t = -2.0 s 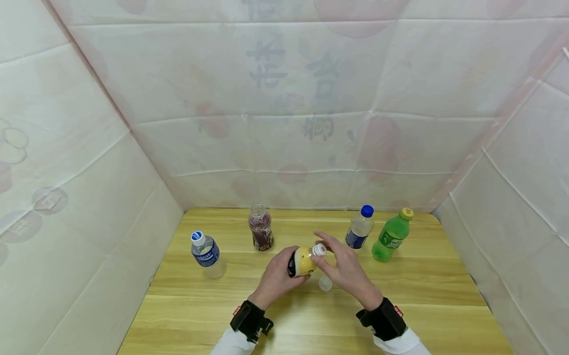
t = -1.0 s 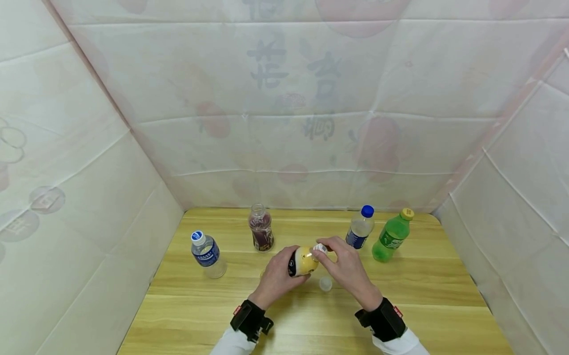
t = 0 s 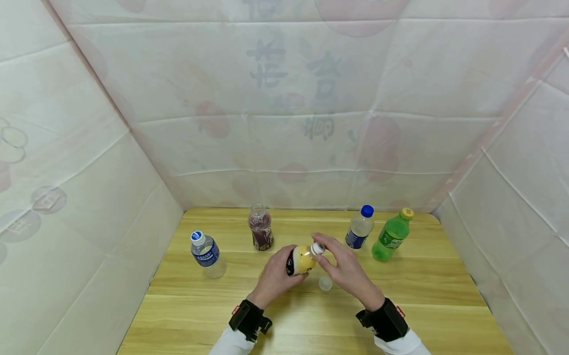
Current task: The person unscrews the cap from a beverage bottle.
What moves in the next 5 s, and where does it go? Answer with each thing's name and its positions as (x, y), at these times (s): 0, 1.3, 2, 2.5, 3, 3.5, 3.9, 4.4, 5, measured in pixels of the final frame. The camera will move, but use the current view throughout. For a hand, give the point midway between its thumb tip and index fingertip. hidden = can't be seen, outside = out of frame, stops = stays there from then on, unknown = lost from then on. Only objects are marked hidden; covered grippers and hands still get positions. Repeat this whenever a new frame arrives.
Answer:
small white bottle cap: (318, 248) (320, 249) (319, 250) (321, 248) (319, 248) (333, 253) (337, 262) (339, 274) (340, 282)
right hand: (310, 249) (311, 250) (311, 254) (313, 249) (314, 251) (326, 256) (332, 266) (332, 278) (335, 288)

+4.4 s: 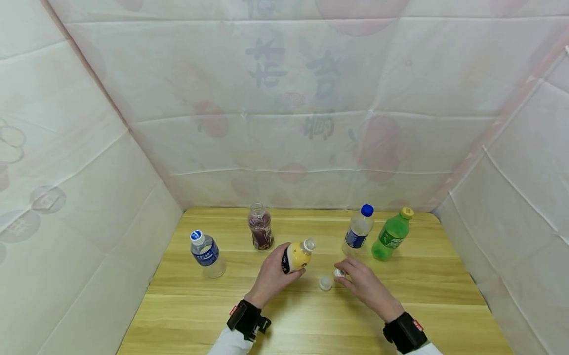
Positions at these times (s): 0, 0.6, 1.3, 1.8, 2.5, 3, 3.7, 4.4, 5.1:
yellow drink bottle with black label: (295, 257) (295, 257) (294, 257) (293, 256) (291, 245) (295, 235) stops
small white bottle cap: (339, 273) (340, 282) (342, 284) stops
left hand: (294, 261) (294, 261) (293, 261) (295, 259) (292, 245) (295, 235) (297, 228) (292, 233) (277, 248)
right hand: (332, 277) (335, 287) (336, 291) (335, 289) (337, 277) (335, 275) unknown

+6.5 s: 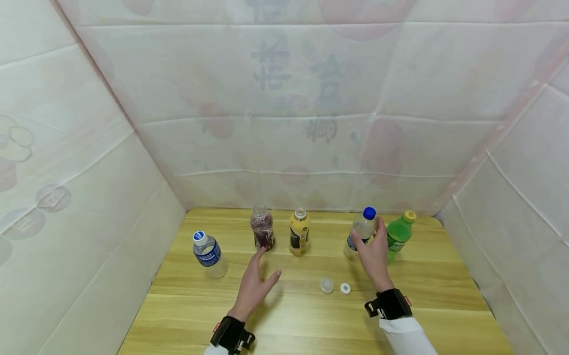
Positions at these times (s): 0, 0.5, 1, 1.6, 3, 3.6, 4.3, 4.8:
slim clear bottle with blue label: (359, 235) (360, 234) (358, 236) (346, 244) (319, 253) (315, 255) (311, 258) (302, 263)
blue bottle cap: (369, 213) (370, 213) (369, 214) (372, 221) (348, 227) (338, 229) (333, 233) (324, 241)
left hand: (267, 262) (267, 263) (268, 263) (272, 263) (307, 260) (312, 256) (309, 256) (300, 264)
right hand: (365, 225) (365, 222) (362, 224) (357, 232) (329, 240) (320, 244) (316, 247) (330, 240)

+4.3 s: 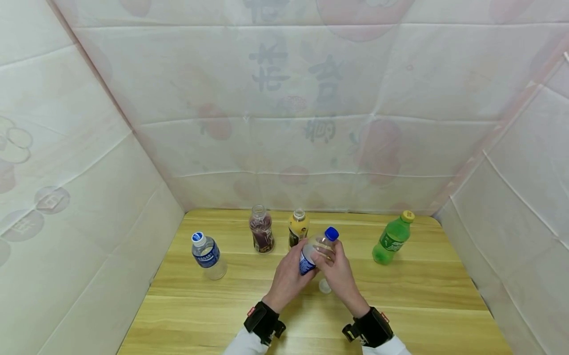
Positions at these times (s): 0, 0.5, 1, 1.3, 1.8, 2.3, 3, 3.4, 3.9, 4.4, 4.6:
slim clear bottle with blue label: (310, 258) (301, 264) (299, 272) stops
blue bottle cap: (332, 234) (323, 241) (325, 252) (324, 254) (328, 248) (328, 248) (328, 248) (328, 248) (326, 250) stops
left hand: (308, 257) (299, 265) (296, 273) (297, 275) (298, 271) (302, 272) stops
right hand: (315, 247) (329, 241) (327, 247) (322, 251) (318, 249) (319, 251) (319, 253) (318, 253) (316, 253) stops

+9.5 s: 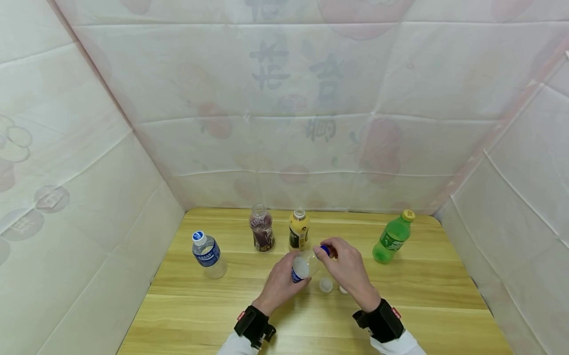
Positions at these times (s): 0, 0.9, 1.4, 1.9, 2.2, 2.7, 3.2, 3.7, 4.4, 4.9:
right hand: (314, 251) (314, 255) (315, 247) (314, 249) (313, 253) (312, 253) (315, 250) (316, 253) (316, 254) (326, 253)

